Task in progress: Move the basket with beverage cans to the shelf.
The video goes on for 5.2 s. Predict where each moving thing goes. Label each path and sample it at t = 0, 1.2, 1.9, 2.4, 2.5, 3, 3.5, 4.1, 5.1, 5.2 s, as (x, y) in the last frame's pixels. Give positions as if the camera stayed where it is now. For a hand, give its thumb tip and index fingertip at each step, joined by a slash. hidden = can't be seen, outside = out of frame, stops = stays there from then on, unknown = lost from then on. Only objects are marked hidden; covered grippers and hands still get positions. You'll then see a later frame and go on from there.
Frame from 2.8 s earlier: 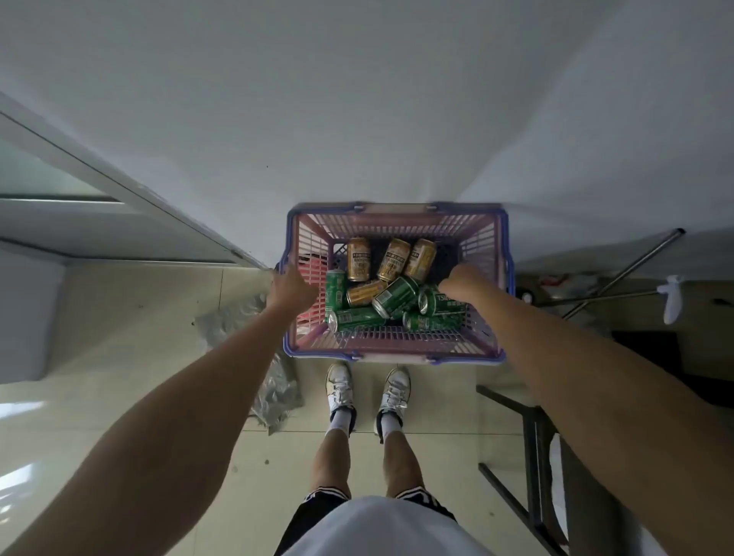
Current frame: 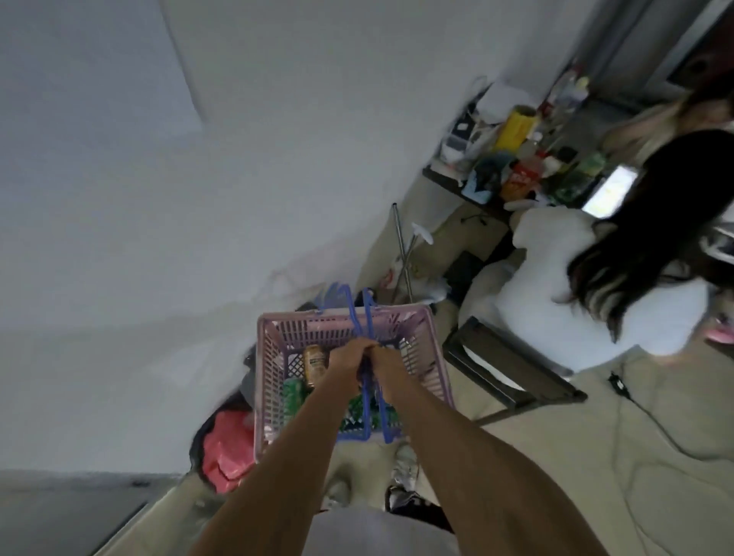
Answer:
pink shopping basket with blue handles: (347, 373) outside outside outside outside outside outside outside outside outside
slim green Sprite can: (294, 397) hidden outside hidden hidden hidden hidden hidden hidden hidden
left hand: (374, 343)/(375, 357) outside outside outside outside outside outside outside outside outside
right hand: (370, 350)/(360, 359) outside outside outside outside outside outside outside outside outside

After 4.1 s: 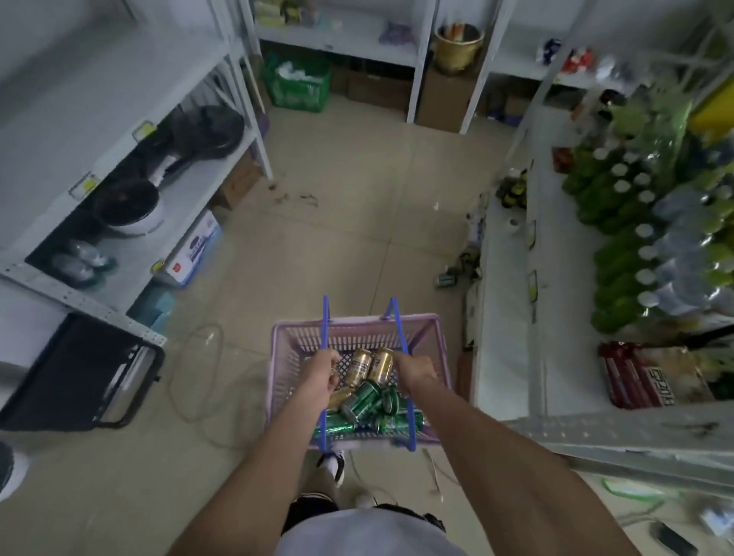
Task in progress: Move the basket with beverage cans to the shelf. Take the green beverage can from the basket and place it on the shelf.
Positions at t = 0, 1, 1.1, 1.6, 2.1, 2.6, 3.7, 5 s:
pink shopping basket with blue handles: (359, 382) (435, 218) (438, 214) (435, 221) (414, 244) (405, 283) (439, 321) (441, 329)
slim green Sprite can: hidden hidden hidden hidden (409, 243) (403, 276) (430, 306) (437, 308)
slim green Sprite can: (336, 426) (400, 248) (401, 240) (409, 230) (394, 259) (383, 281) (417, 311) (424, 315)
slim green Sprite can: (398, 424) (422, 275) (421, 273) (397, 271) (370, 289) (370, 315) (408, 347) (409, 359)
green Tsingtao beer can: (360, 400) (429, 227) (432, 222) (427, 223) (404, 247) (398, 284) (429, 320) (437, 316)
green Tsingtao beer can: (395, 400) hidden hidden (412, 271) (386, 289) (383, 317) (418, 353) (420, 364)
gold beverage can: (339, 397) (410, 239) (415, 235) (424, 242) (398, 263) (394, 291) (427, 320) (434, 320)
gold beverage can: (382, 367) (446, 249) (450, 251) (440, 281) (411, 298) (402, 321) (438, 350) (441, 359)
left hand: (342, 365)/(339, 363) (425, 211)/(425, 207) (430, 211)/(429, 205) (435, 223)/(436, 215) (399, 246)/(404, 239) (399, 279)/(399, 281) (420, 288)/(423, 284) (414, 307)/(411, 309)
right hand: (388, 351)/(394, 368) (449, 239)/(443, 252) (450, 243)/(445, 248) (429, 264)/(421, 261) (392, 287)/(387, 282) (389, 316)/(387, 313) (419, 358)/(425, 368) (410, 355)/(405, 361)

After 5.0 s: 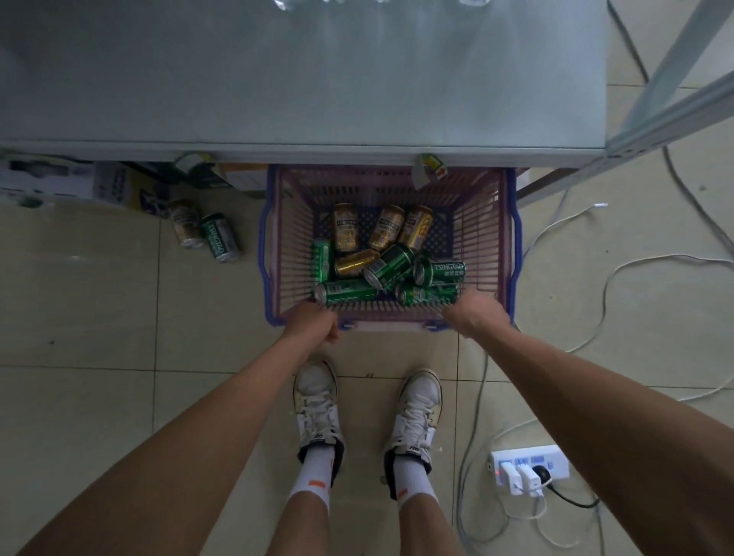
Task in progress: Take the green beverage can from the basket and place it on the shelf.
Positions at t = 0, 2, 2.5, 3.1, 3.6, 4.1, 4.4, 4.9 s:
pink shopping basket with blue handles: (391, 249) (383, 265) stops
slim green Sprite can: (321, 260) hidden (327, 281) (327, 277) (322, 194) (247, 17) (263, 11) outside
slim green Sprite can: (346, 291) hidden (359, 274) (381, 240) (397, 175) (349, 29) (320, 3) (310, 0)

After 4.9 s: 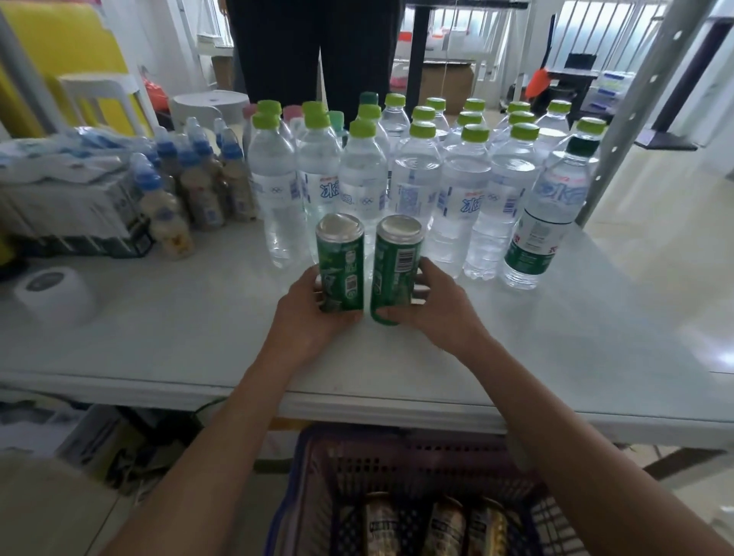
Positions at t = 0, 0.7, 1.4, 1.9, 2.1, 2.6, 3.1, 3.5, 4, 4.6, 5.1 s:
slim green Sprite can: (341, 264) (331, 256) (323, 261) stops
slim green Sprite can: (396, 269) (378, 258) (367, 267) stops
slim green Sprite can: hidden hidden hidden outside outside outside outside outside (417, 516) (416, 306) (440, 299)
slim green Sprite can: outside outside outside outside outside outside outside outside (682, 482) (597, 287) (542, 276)
left hand: (363, 315)/(338, 271) (350, 306)/(330, 270) outside outside outside outside outside outside/(381, 533) (395, 553)/(405, 474) (451, 325)/(420, 253) (472, 314)/(436, 269)
right hand: (376, 312)/(397, 268) (368, 309)/(381, 274) outside outside outside outside outside outside (585, 507)/(535, 409) (545, 323)/(555, 274) (503, 305)/(522, 263)

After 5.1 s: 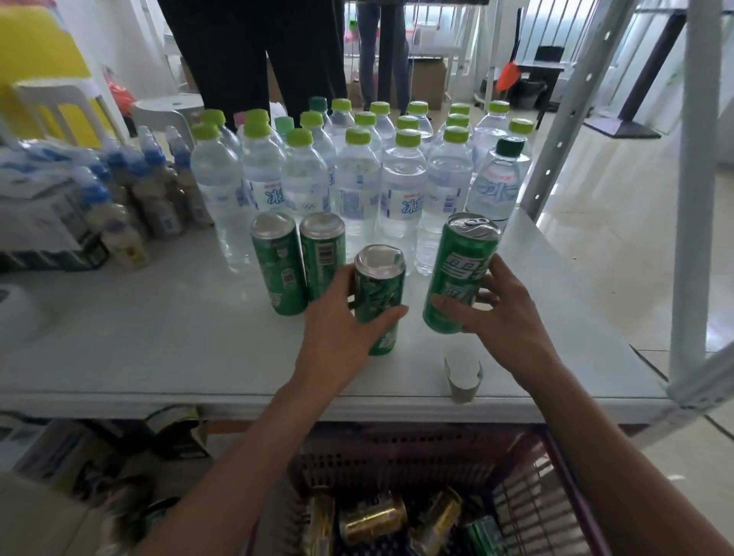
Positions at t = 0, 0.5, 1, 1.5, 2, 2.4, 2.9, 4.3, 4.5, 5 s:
slim green Sprite can: (378, 298) (375, 277) (373, 268) stops
slim green Sprite can: (460, 273) (419, 282) (415, 273) stops
green Tsingtao beer can: outside outside outside outside outside outside outside outside outside (442, 442)
green Tsingtao beer can: (484, 536) (484, 536) (484, 536) (484, 536) (484, 536) (484, 536) outside (420, 535) (440, 502) (517, 336)
left hand: (407, 310)/(375, 270) (386, 325)/(356, 299) (372, 319)/(362, 323) (370, 326)/(367, 323) (387, 517)/(369, 515) outside outside outside outside (422, 472)/(453, 428)
right hand: (437, 301)/(455, 260) (400, 314)/(425, 285) (405, 321)/(406, 292) (408, 321)/(415, 292) (422, 412)/(415, 404) outside/(461, 554) outside/(468, 518) outside/(414, 504) outside/(420, 474) (486, 388)/(502, 344)

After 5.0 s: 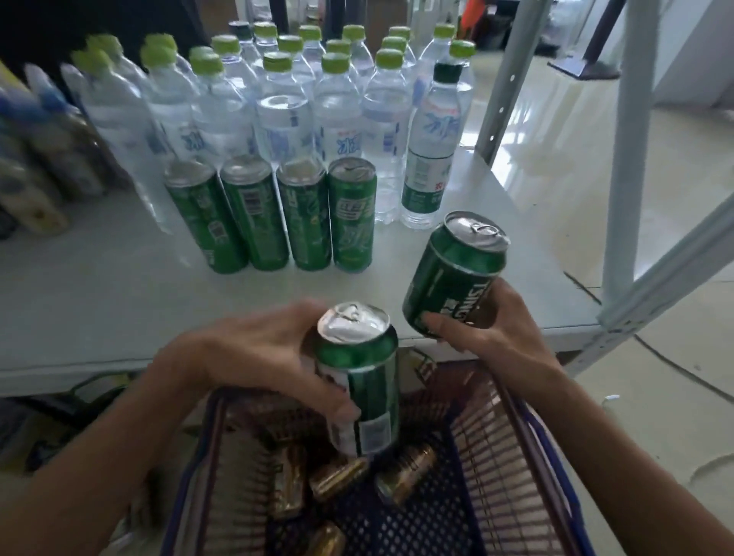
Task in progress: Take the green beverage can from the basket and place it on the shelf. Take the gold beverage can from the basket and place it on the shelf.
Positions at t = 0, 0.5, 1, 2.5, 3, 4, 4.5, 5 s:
green Tsingtao beer can: (358, 378) (403, 250) (402, 236) (399, 216) stops
green Tsingtao beer can: (455, 275) (462, 249) (453, 235) (450, 224) stops
gold beverage can: (325, 541) (325, 541) (325, 541) (325, 541) outside (189, 458) (176, 282) (155, 263)
gold beverage can: (405, 472) (405, 472) (405, 472) (397, 482) (392, 480) (409, 346) (364, 282) (297, 265)
left hand: (348, 410)/(381, 366) (429, 272)/(394, 243) (418, 269)/(382, 274) (330, 534)/(326, 500) outside/(331, 517) (279, 452)/(300, 381) (235, 302)/(217, 240) (233, 279)/(196, 239)
right hand: (420, 326)/(438, 283) (433, 277)/(463, 253) (433, 274)/(459, 245) (427, 483)/(407, 447) (404, 484)/(392, 445) (379, 403)/(390, 338) (327, 334)/(351, 275) (258, 284)/(298, 223)

